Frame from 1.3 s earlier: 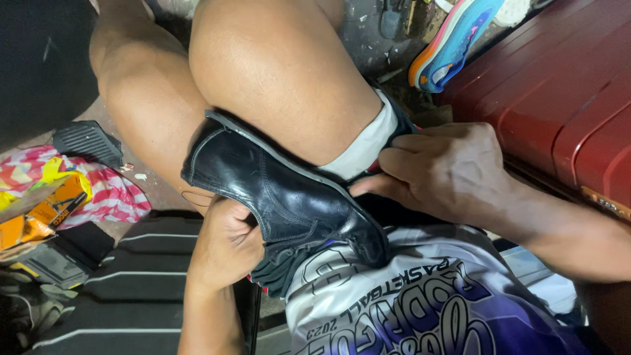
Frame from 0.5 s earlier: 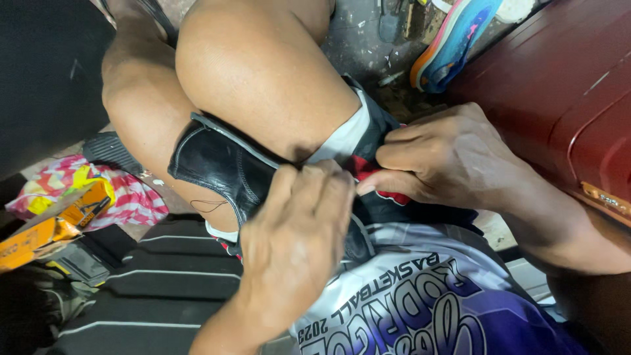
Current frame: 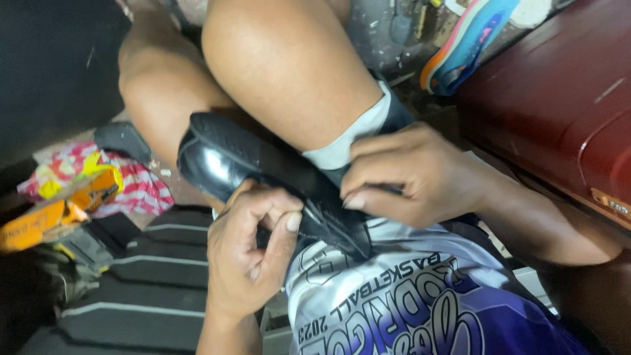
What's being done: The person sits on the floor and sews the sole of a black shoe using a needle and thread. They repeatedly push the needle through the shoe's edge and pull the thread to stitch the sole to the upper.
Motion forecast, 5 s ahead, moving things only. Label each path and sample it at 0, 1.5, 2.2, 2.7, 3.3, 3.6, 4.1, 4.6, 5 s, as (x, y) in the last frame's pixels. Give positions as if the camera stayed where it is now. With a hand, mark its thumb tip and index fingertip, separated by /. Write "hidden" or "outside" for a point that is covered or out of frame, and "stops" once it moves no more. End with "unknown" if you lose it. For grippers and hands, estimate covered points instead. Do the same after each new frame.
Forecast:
black leather shoe: (268, 179) (247, 210) (247, 213) (248, 213) (244, 212) (244, 215) (254, 214) (268, 210) (261, 213)
stitching awl: (380, 189) (339, 235) (330, 224) (328, 213) (331, 218) (325, 220) (338, 205) (374, 193) (348, 183)
black thread: (315, 209) (290, 261) (281, 243) (285, 232) (285, 232) (282, 239) (245, 267) (254, 264) (252, 263)
left hand: (297, 212)/(290, 202) (290, 275)/(283, 271) (239, 272)/(237, 265) (290, 247)/(274, 239) (280, 240)/(265, 235) (268, 248)/(261, 247) (235, 276)/(230, 236) (235, 279)/(230, 263) (239, 274)/(232, 263)
right hand: (349, 201)/(350, 196) (307, 257)/(279, 231) (299, 246)/(291, 241) (295, 234)/(290, 229) (296, 239)/(298, 232) (295, 234)/(296, 232) (309, 206)/(284, 187) (347, 229)/(337, 175) (337, 218)/(300, 163)

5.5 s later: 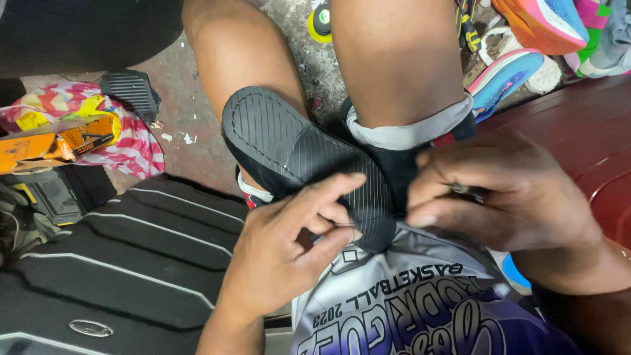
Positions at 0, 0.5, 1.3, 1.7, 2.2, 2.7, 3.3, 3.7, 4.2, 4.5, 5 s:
black leather shoe: (304, 163) (309, 160) (322, 155) (302, 170) (301, 162) (298, 161) (296, 179) (295, 176) (302, 172) (297, 176) (297, 175)
stitching awl: (463, 190) (479, 97) (413, 190) (393, 194) (385, 187) (390, 185) (393, 192) (380, 179) (432, 157) (374, 176) (366, 177)
black thread: (357, 233) (409, 113) (415, 92) (401, 102) (397, 104) (387, 112) (376, 118) (374, 117) (366, 116) (380, 129) (376, 124)
left hand: (348, 237)/(348, 183) (366, 237)/(331, 131) (270, 180)/(267, 176) (298, 200)/(295, 170) (260, 176)/(244, 195) (203, 153)/(197, 170) (297, 215)/(295, 183) (301, 214)/(298, 184) (293, 213)/(293, 176) (295, 219)/(293, 185) (295, 211)/(284, 171)
right hand: (420, 226)/(431, 215) (466, 89)/(471, 87) (398, 208)/(366, 165) (351, 238)/(343, 164) (344, 223)/(337, 167) (347, 220)/(342, 164) (385, 237)/(371, 135) (373, 212)/(361, 163) (405, 175)/(390, 151) (386, 192)/(389, 186) (382, 186)/(377, 175)

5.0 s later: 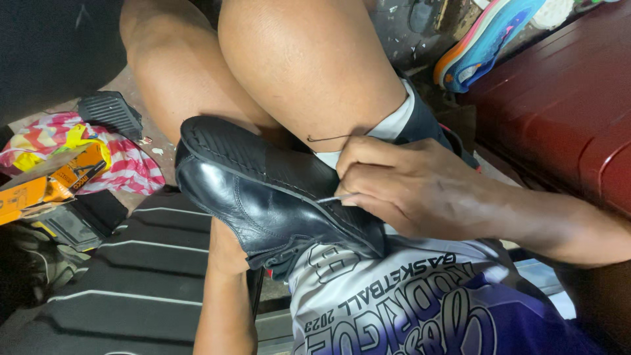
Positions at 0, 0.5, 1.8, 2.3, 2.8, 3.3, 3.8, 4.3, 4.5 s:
black leather shoe: (274, 194) (276, 196) (263, 199) (254, 210) (258, 204) (273, 182) (276, 176) (274, 171) (279, 169)
stitching awl: (333, 199) hidden (361, 151) (304, 254) (309, 242) (324, 197) (326, 191) hidden hidden
black thread: (335, 138) (356, 146) hidden (330, 142) (330, 142) hidden hidden hidden hidden
left hand: (280, 230)/(261, 191) (281, 222)/(259, 184) (269, 243)/(254, 198) (263, 258)/(248, 202) (275, 249)/(260, 198) (229, 198)/(242, 185) (292, 209)/(289, 180) (295, 211)/(293, 179) (294, 207)/(291, 174)
right hand: (351, 206)/(345, 194) (388, 199)/(396, 195) (378, 164)/(361, 175) (363, 251)/(318, 244) (363, 250)/(314, 232) (368, 193)/(330, 187) (368, 195)/(339, 188) (357, 204)/(321, 189) (362, 206)/(319, 186)

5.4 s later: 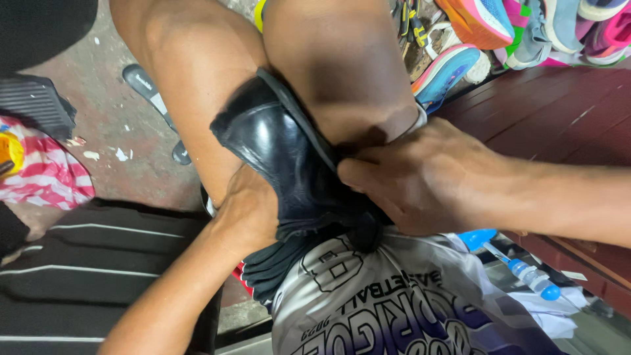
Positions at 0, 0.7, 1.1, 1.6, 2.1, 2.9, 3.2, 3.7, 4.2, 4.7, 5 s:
black leather shoe: (294, 166) (315, 174) (324, 173) (328, 174) (304, 176) (306, 171) (305, 173) (309, 166) (327, 148) (316, 162) (327, 169)
stitching awl: hidden hidden hidden (422, 180) hidden hidden hidden hidden (409, 174) (383, 199) (435, 203)
black thread: hidden (224, 191) (289, 188) (305, 200) (289, 184) (266, 160) (266, 165) (383, 167) (439, 166) (431, 193) (425, 213)
left hand: (307, 201)/(311, 172) (73, 212)/(98, 225) (190, 199)/(179, 192) (217, 198)/(224, 201) (312, 201)/(311, 194) (322, 203)/(325, 191) (319, 207)/(322, 194) (306, 200)/(271, 215) (422, 206)/(418, 177) (338, 201)/(329, 169) (320, 209)/(320, 171)
right hand: (360, 187)/(352, 183) (401, 188)/(379, 182) (400, 187)/(383, 180) (402, 185)/(390, 180) (397, 192)/(385, 183) (401, 197)/(382, 179) (382, 194)/(393, 180) (416, 167)/(471, 191) (418, 193)/(463, 179) (389, 210)/(382, 187) (408, 228)/(407, 222)

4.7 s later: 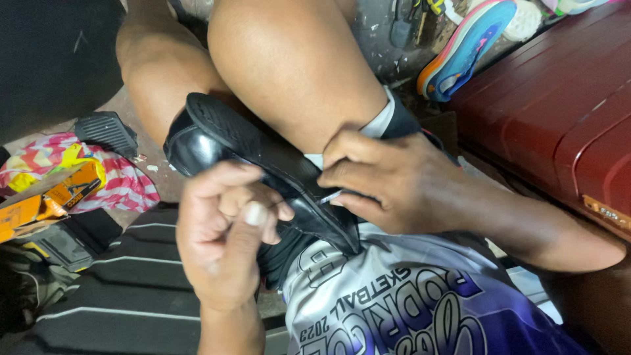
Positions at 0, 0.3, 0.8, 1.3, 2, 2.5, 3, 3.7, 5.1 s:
black leather shoe: (258, 168) (265, 174) (250, 178) (252, 170) (263, 177) (255, 176) (262, 182) (269, 180) (276, 193)
stitching awl: (333, 196) (389, 196) (364, 203) (341, 210) (357, 193) (345, 189) (352, 184) hidden hidden
black thread: (301, 197) (325, 211) (309, 182) (261, 109) (289, 120) (291, 119) (287, 122) (290, 116) (353, 126)
left hand: (263, 205)/(251, 176) (260, 212)/(258, 176) (343, 244)/(288, 150) (347, 232)/(295, 129) (259, 200)/(254, 207) (141, 188)/(136, 232) (267, 211)/(270, 198) (260, 202)/(237, 216) (279, 224)/(279, 186)
right hand: (341, 207)/(330, 184) (362, 224)/(361, 218) (345, 161)/(355, 159) (365, 203)/(337, 164) (319, 236)/(301, 169) (310, 230)/(296, 171) (347, 232)/(327, 128) (354, 186)/(349, 175) (336, 160)/(351, 176)

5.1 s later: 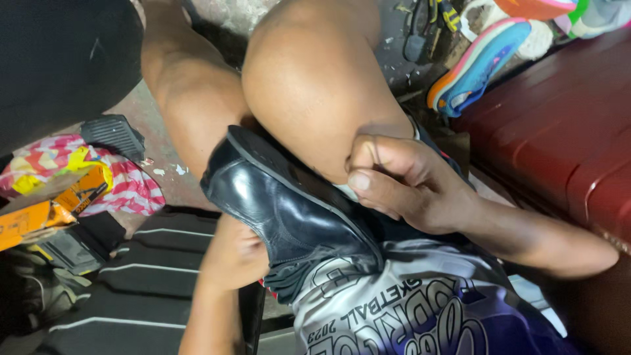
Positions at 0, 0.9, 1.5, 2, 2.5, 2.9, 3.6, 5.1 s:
black leather shoe: (291, 207) (272, 223) (269, 219) (276, 194) (283, 194) (284, 192) (290, 183) (294, 204)
stitching awl: hidden (358, 221) (305, 275) (321, 229) (325, 216) hidden hidden hidden
black thread: (375, 150) (340, 169) hidden hidden hidden hidden hidden hidden
left hand: (294, 239)/(293, 200) (260, 273)/(238, 203) (265, 270)/(256, 210) (263, 244)/(270, 228) (278, 219)/(287, 187) (299, 225)/(295, 187) (283, 208)/(295, 183) (280, 222)/(284, 210)
right hand: (356, 181)/(370, 196) (386, 225)/(370, 216) (346, 279)/(311, 268) (368, 237)/(336, 222) (360, 211)/(336, 208) (362, 213)/(331, 204) (351, 215)/(325, 203) (353, 213)/(344, 206)

